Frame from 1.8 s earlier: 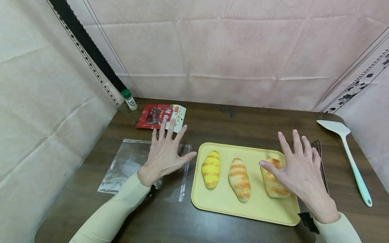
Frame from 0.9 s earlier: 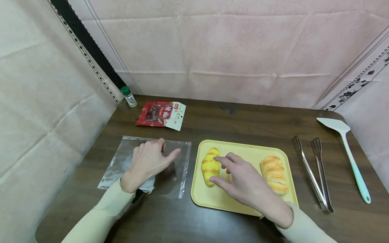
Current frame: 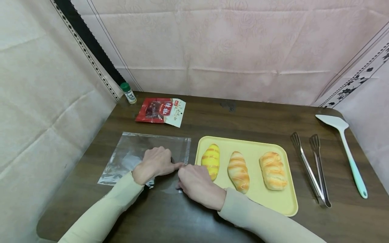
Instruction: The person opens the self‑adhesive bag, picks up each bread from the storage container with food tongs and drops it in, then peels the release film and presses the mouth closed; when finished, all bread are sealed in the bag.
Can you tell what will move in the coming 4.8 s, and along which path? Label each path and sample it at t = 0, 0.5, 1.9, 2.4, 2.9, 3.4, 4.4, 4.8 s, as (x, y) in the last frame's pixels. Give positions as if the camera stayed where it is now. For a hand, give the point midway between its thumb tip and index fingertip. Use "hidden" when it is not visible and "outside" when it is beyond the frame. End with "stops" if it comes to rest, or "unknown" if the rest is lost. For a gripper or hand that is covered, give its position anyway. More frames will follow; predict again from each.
clear plastic self-adhesive bag: (144, 159) (146, 159) (147, 156) (147, 153) (149, 151) (149, 152) (147, 157) (146, 155)
left hand: (173, 167) (173, 166) (166, 161) (164, 157) (163, 154) (160, 163) (154, 168) (159, 169)
right hand: (181, 185) (180, 187) (174, 178) (173, 178) (167, 177) stops

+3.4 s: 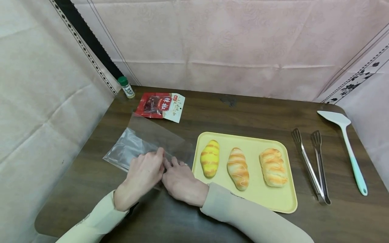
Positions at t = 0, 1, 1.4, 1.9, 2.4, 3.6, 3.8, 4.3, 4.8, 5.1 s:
metal food tongs: (315, 167) (315, 167) (315, 167) (315, 167) (315, 167) (315, 167) (315, 167) (316, 167) (323, 166) (320, 168)
left hand: (159, 160) (152, 165) (157, 167) (161, 161) (164, 159) (166, 158) stops
right hand: (165, 175) (161, 177) (163, 176) (167, 176) (200, 165) (317, 165) (314, 169) (314, 170) (326, 167) (321, 172)

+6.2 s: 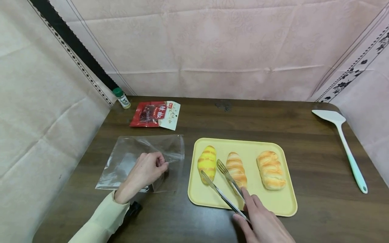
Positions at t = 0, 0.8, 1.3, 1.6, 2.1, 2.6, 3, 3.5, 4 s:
clear plastic self-adhesive bag: (141, 162) (141, 162) (141, 161) (142, 160) (147, 157) (147, 155) (146, 154) (140, 153) (140, 152)
metal food tongs: (230, 194) (224, 192) (226, 192) (226, 192) (218, 188) (202, 178) (193, 169) (185, 166) (184, 165)
yellow striped bread roll: (207, 164) (203, 163) (203, 164) (203, 164) (189, 160) (175, 160) (165, 153) (158, 150) (155, 150)
left hand: (164, 166) (164, 165) (163, 165) (162, 164) (162, 164) (163, 159) (165, 158) (162, 158) (150, 153)
right hand: (234, 202) (233, 210) (237, 213) (240, 213) (232, 205) (217, 193) (206, 179) (196, 175) (194, 175)

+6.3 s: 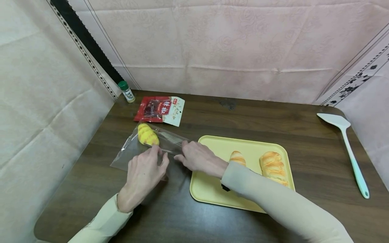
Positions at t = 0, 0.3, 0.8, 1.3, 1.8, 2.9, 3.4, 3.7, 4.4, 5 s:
metal food tongs: (174, 149) (177, 152) (176, 158) (178, 159) (183, 154) (184, 160) (201, 167) (218, 172) (255, 192) (261, 206)
left hand: (161, 155) (159, 159) (158, 160) (158, 160) (159, 161) (163, 165) (163, 164) (165, 163) (168, 163) (168, 163)
right hand: (179, 156) (184, 160) (185, 167) (186, 168) (188, 163) (189, 168) (212, 180) (231, 190) (265, 215) (272, 229)

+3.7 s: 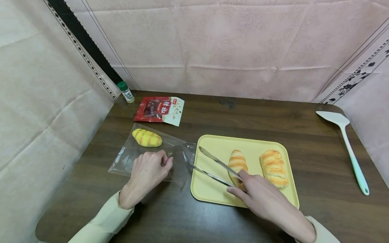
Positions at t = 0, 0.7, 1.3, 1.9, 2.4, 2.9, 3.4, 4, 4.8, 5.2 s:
metal food tongs: (219, 171) (256, 191) (262, 204) (261, 204) (260, 202) (260, 202) (260, 200) (262, 196) (244, 188) (229, 181)
orange striped croissant-shaped bread: (238, 168) (238, 168) (238, 168) (238, 168) (243, 166) (244, 167) (241, 166) (241, 162) (214, 159) (195, 158)
right hand: (232, 189) (266, 213) (273, 227) (271, 227) (270, 226) (273, 227) (273, 223) (276, 219) (260, 209) (247, 198)

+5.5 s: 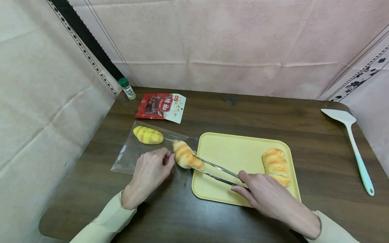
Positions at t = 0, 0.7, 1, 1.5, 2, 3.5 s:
clear plastic self-adhesive bag: (153, 152) (153, 153) (152, 155) (148, 156) (145, 156) (147, 158)
metal food tongs: (220, 174) (197, 163) (190, 159) (187, 155) (182, 153) (217, 167)
orange striped croissant-shaped bread: (186, 156) (166, 148) (158, 144) (151, 145) (143, 146) (138, 148)
right hand: (236, 189) (213, 174) (206, 169) (201, 162) (193, 161) (231, 179)

